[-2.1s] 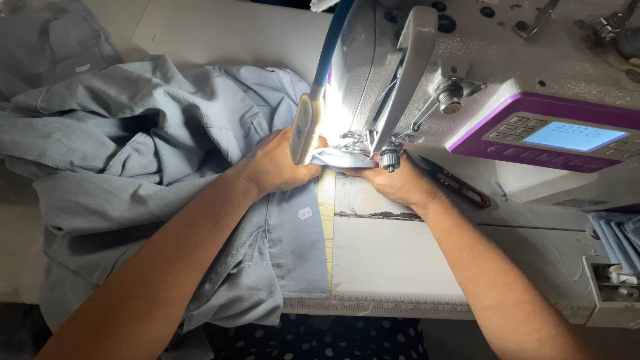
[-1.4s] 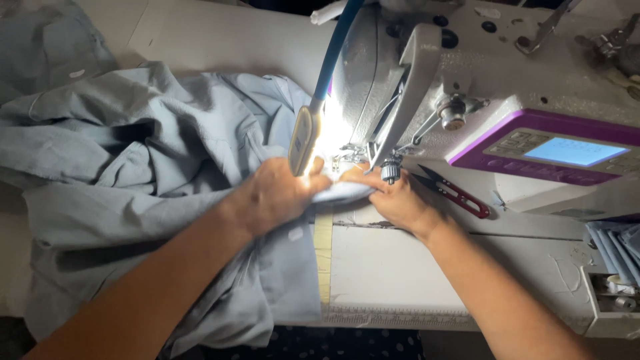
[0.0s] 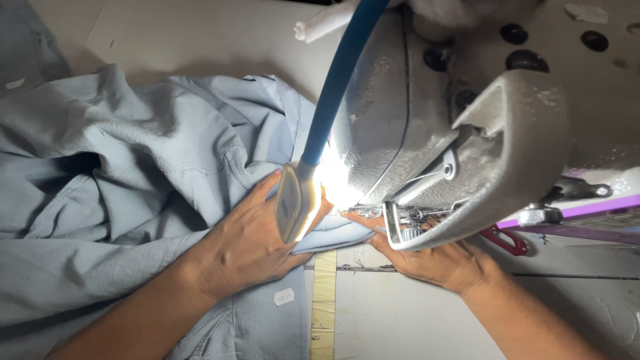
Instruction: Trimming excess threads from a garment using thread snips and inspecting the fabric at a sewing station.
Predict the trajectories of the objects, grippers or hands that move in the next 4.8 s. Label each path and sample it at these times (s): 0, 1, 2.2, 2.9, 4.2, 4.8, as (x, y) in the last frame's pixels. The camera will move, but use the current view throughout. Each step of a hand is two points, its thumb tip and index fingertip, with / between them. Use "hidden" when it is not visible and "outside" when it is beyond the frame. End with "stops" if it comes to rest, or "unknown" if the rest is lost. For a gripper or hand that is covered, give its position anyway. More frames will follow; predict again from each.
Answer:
light blue-gray shirt: (150, 200) (154, 199) (153, 204) (150, 205) (136, 180) (138, 209)
left hand: (315, 252)/(330, 206) (313, 256)/(328, 206) (307, 224)/(325, 219) (325, 251)/(328, 255) (324, 196)/(314, 173) (301, 232)/(335, 213)
right hand: (375, 239)/(351, 216) (371, 238)/(352, 214) (369, 233)/(354, 213) (368, 224)/(343, 212) (349, 184)/(367, 171) (387, 227)/(350, 214)

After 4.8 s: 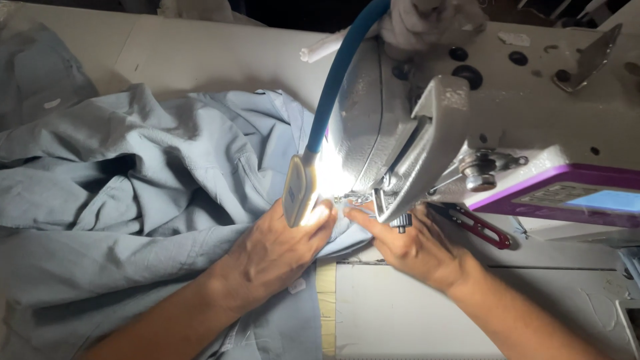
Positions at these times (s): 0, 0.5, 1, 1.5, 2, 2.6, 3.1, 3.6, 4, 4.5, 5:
light blue-gray shirt: (165, 205) (164, 203) (170, 201) (171, 200) (170, 200) (167, 200) (139, 218) (85, 279) (115, 256) (109, 253) (115, 263)
left hand: (307, 227)/(336, 209) (314, 257)/(325, 215) (316, 259)/(325, 213) (317, 250)/(327, 205) (321, 242)/(326, 203) (322, 240)/(330, 196) (296, 253)/(314, 217) (256, 332)/(268, 321) (263, 291)/(261, 310) (263, 291)/(276, 286) (320, 295)/(319, 280)
right hand: (384, 223)/(350, 211) (378, 222)/(345, 223) (377, 223)/(346, 224) (381, 236)/(353, 215) (383, 228)/(353, 213) (362, 220)/(348, 210) (357, 247)/(342, 225) (299, 333)/(281, 317) (305, 256)/(300, 246) (300, 258)/(298, 249) (323, 256)/(332, 226)

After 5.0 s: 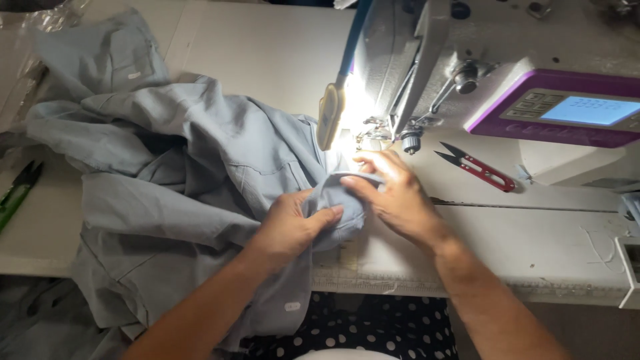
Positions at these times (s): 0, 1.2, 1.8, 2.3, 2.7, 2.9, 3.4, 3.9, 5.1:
light blue-gray shirt: (190, 178) (204, 169) (205, 168) (206, 167) (208, 166) (208, 166) (209, 165) (207, 168) (190, 216)
red thread snips: (479, 169) (392, 218) (395, 216) (392, 218) (391, 216) (409, 208) (386, 224) (399, 219) (481, 166)
left hand: (344, 212)/(342, 204) (345, 188)/(348, 189) (344, 188)/(347, 188) (344, 187)/(348, 186) (344, 188)/(348, 188) (344, 189)/(347, 185) (344, 187)/(351, 189) (340, 185)/(350, 185) (332, 286)/(342, 243)
right hand: (345, 182)/(352, 160) (375, 216)/(390, 194) (379, 213)/(392, 191) (375, 214)/(391, 193) (376, 213)/(393, 191) (392, 209)/(407, 185) (371, 214)/(379, 200) (382, 212)/(388, 200) (399, 224)/(424, 180)

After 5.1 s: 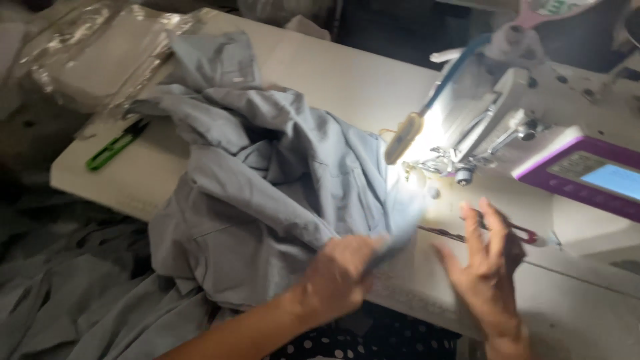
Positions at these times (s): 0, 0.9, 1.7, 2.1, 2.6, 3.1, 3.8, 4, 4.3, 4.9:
light blue-gray shirt: (270, 185) (286, 193) (284, 180) (286, 180) (282, 178) (280, 179) (281, 175) stops
left hand: (367, 277)/(388, 239) (389, 257)/(363, 229) (387, 232)/(384, 218) (383, 234)/(381, 223) (371, 238)/(380, 235) (366, 240)/(378, 233) (372, 226)/(372, 222) (371, 224)/(371, 223) (373, 229)/(367, 225) (383, 229)/(380, 228)
right hand: (433, 244)/(465, 208) (385, 268)/(392, 247) (386, 271)/(394, 251) (391, 265)/(391, 251) (387, 258)/(389, 248) (394, 256)/(389, 253) (383, 248)/(389, 239) (384, 242)/(387, 236) (390, 239)/(388, 234) (390, 237)/(389, 236)

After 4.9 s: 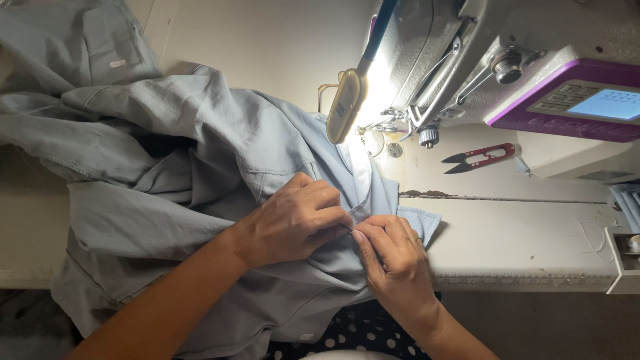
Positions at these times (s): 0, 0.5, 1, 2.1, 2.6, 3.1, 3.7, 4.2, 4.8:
light blue-gray shirt: (198, 195) (205, 190) (212, 175) (226, 169) (233, 160) (229, 163) (231, 165) (225, 142) (229, 140)
left hand: (348, 226)/(345, 224) (349, 218)/(343, 220) (330, 242)/(339, 239) (376, 167)/(358, 160) (371, 155)/(360, 151) (372, 156)/(360, 154) (366, 194)/(376, 171) (348, 157)/(356, 136) (353, 152)/(356, 130)
right hand: (359, 234)/(357, 230) (370, 248)/(373, 236) (357, 260)/(348, 250) (375, 211)/(379, 185) (376, 210)/(375, 186) (374, 213)/(372, 187) (371, 208)/(369, 184) (364, 174)/(361, 150) (368, 168)/(362, 147)

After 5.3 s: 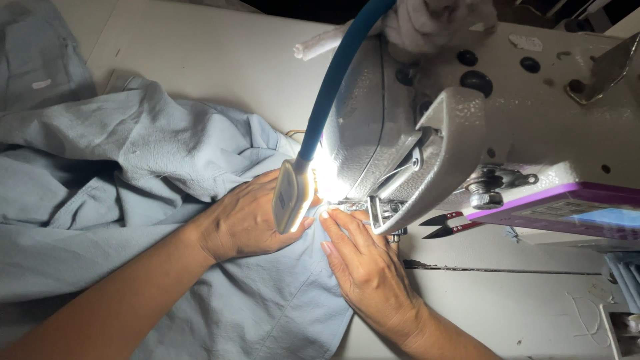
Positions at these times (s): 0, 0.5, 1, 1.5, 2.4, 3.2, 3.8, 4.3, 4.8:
light blue-gray shirt: (160, 210) (158, 209) (154, 199) (150, 201) (150, 197) (152, 201) stops
left hand: (314, 219)/(311, 202) (311, 216)/(311, 199) (306, 172)/(304, 174) (305, 167)/(306, 169) (314, 167)/(313, 161) (319, 167)/(314, 169) (316, 162)/(305, 161) (315, 160)/(307, 158) (315, 161)/(310, 151)

